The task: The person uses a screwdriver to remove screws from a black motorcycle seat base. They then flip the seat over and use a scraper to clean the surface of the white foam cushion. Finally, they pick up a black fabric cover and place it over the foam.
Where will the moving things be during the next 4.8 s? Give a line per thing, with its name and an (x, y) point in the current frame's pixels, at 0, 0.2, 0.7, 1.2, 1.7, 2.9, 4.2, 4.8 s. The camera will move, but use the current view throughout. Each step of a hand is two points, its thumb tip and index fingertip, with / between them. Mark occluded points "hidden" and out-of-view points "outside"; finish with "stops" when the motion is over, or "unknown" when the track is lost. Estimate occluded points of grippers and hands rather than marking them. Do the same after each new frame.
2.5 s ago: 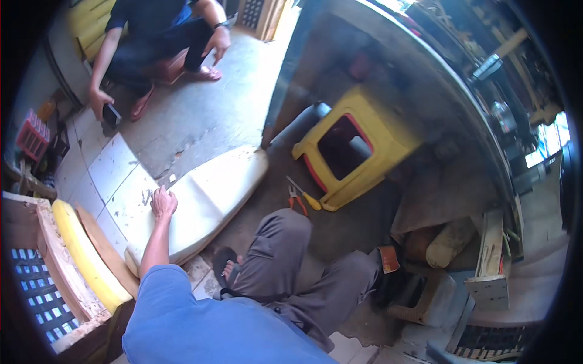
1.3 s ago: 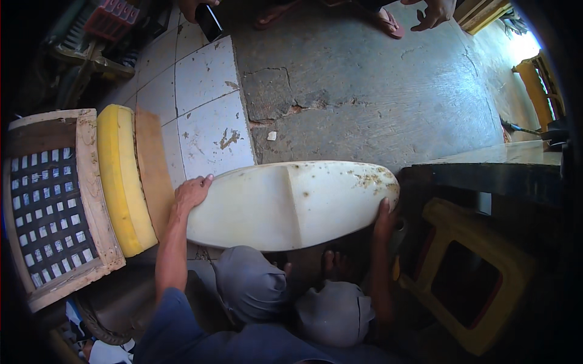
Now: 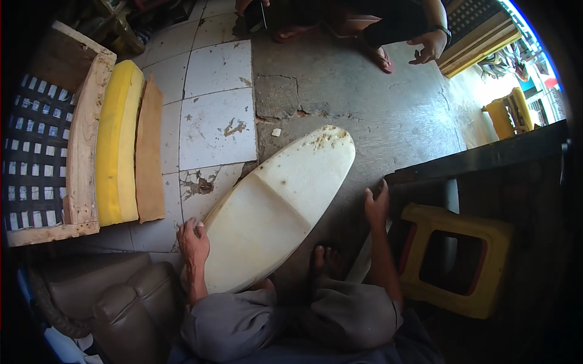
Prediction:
flat metal scraper blade: (364, 257) (360, 252) (371, 220) (334, 169) (335, 145) (314, 166) (314, 157) (298, 168)
left hand: (198, 225)/(194, 221) (221, 192)/(222, 183) (325, 184)/(342, 197) (305, 216)/(313, 191) (272, 215)/(264, 187) stops
right hand: (364, 188)/(386, 178) (357, 231)/(387, 221) (353, 248)/(368, 236) (325, 179)/(309, 171) (313, 143)/(323, 128) (302, 176)/(303, 162) (302, 163)/(302, 150) (294, 168)/(293, 154)

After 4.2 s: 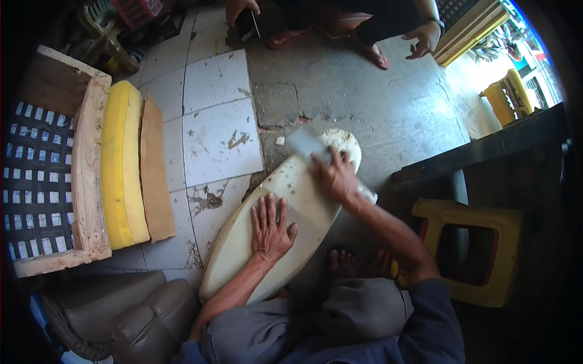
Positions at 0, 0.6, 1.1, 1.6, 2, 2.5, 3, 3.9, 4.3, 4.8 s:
white foam motorcycle seat: (284, 211) (279, 213) (279, 213) (280, 213) (329, 216) (329, 216) (281, 217) (284, 213) stops
flat metal scraper blade: (328, 162) (313, 173) (339, 155) (352, 152) (341, 181) (318, 173) (335, 171) (345, 152) (314, 177) (351, 140)
right hand: (316, 168)/(315, 155) (308, 174)/(306, 160) (324, 161)/(326, 148) (338, 155)/(342, 142) (325, 188)/(331, 171) (299, 185)/(308, 168) (323, 179)/(324, 165) (333, 160)/(330, 147) (311, 184)/(302, 170) (336, 148)/(335, 145)

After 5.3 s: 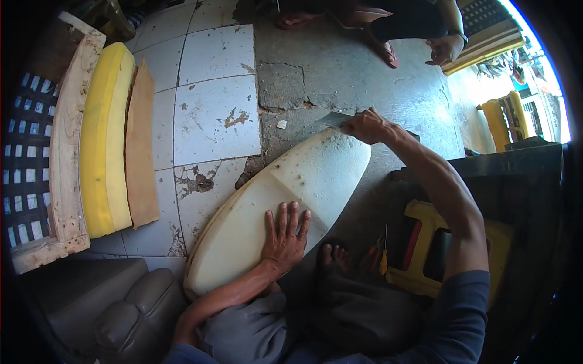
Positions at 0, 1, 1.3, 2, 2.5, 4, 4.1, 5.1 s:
white foam motorcycle seat: (281, 202) (279, 199) (281, 199) (285, 198) (283, 197) (293, 200) (294, 203) (286, 202)
flat metal scraper blade: (363, 125) (364, 128) (371, 131) (362, 125) (363, 129) (390, 193) (389, 197) (387, 184)
left hand: (303, 236)/(306, 212) (301, 233)/(304, 209) (301, 236)/(305, 212) (298, 234)/(303, 210) (297, 229)/(302, 206) (293, 152)/(278, 156) (292, 156)/(276, 160) (272, 158)/(261, 164)
right hand: (343, 133)/(348, 134) (357, 135)/(357, 133) (368, 131)/(368, 126) (358, 129)/(356, 125) (364, 138)/(360, 127) (389, 200)/(389, 193) (388, 205)/(389, 197) (384, 186)/(383, 176)

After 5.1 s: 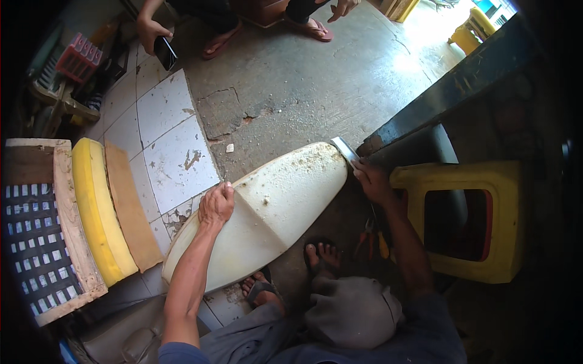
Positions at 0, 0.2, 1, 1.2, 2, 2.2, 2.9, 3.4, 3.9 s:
white foam motorcycle seat: (257, 217) (254, 218) (256, 219) (255, 215) (252, 218) (253, 219) (251, 221) (249, 224) (244, 227)
flat metal scraper blade: (355, 164) (322, 140) (345, 166) (353, 167) (323, 174) (291, 196) (305, 180) (273, 196) (270, 189)
right hand: (352, 168)/(348, 158) (327, 151)/(322, 141) (343, 175)/(344, 163) (345, 177)/(349, 164) (315, 182)/(318, 169) (297, 191)/(300, 177) (299, 189)/(301, 174) (266, 201)/(264, 187) (260, 196)/(257, 181)

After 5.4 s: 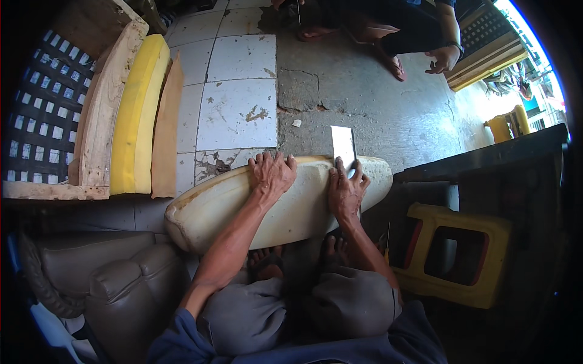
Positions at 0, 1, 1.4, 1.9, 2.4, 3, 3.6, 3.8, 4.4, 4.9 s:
white foam motorcycle seat: (281, 202) (291, 193) (282, 197) (289, 193) (280, 193) (286, 196) (286, 194) stops
flat metal scraper blade: (346, 167) (373, 174) (338, 186) (398, 171) (350, 187) (351, 183) (385, 180) (370, 186) (349, 202) (403, 183)
left hand: (288, 160)/(276, 163) (274, 151)/(265, 159) (272, 150)/(263, 157) (274, 151)/(265, 157) (266, 149)/(255, 158) (273, 150)/(264, 160) (270, 148)/(260, 159) stops
right hand: (327, 176)/(331, 162) (346, 184)/(349, 172) (329, 198)/(328, 183) (368, 179)/(372, 168) (335, 197)/(338, 182) (342, 196)/(346, 183) (353, 192)/(358, 179) (347, 201)/(351, 187) (337, 210)/(339, 197) (371, 187)/(377, 177)

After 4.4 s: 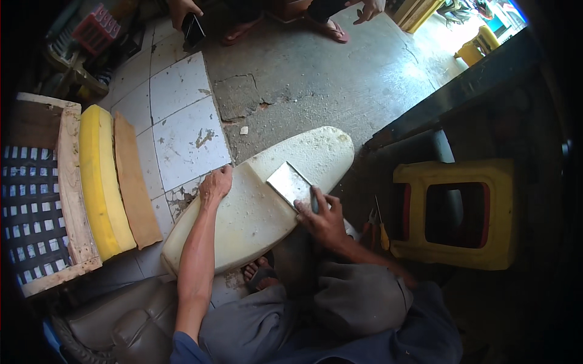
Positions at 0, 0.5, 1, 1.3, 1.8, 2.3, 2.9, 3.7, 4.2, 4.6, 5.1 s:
white foam motorcycle seat: (258, 200) (261, 197) (260, 197) (259, 203) (251, 180) (255, 172) (256, 163) (275, 143) (276, 144) (275, 146) (279, 140)
flat metal scraper blade: (306, 198) (367, 156) (375, 175) (367, 195) stops
left hand: (226, 165)/(222, 175) (228, 163)/(225, 172) (218, 168)/(214, 175) (166, 217)/(166, 223) (181, 210)/(182, 214) (181, 215)/(182, 214) (200, 220)/(205, 217) (266, 226)/(258, 214) (254, 226)/(255, 214) (253, 226)/(252, 214) (260, 224)/(258, 214)
right hand: (310, 203)/(307, 190) (342, 166)/(345, 154) (364, 178)/(372, 168) (319, 212)/(326, 197) (241, 171)/(247, 129) (235, 253)/(237, 242) (293, 168)/(286, 176) (329, 170)/(331, 162) outside outside (444, 195)/(444, 171)

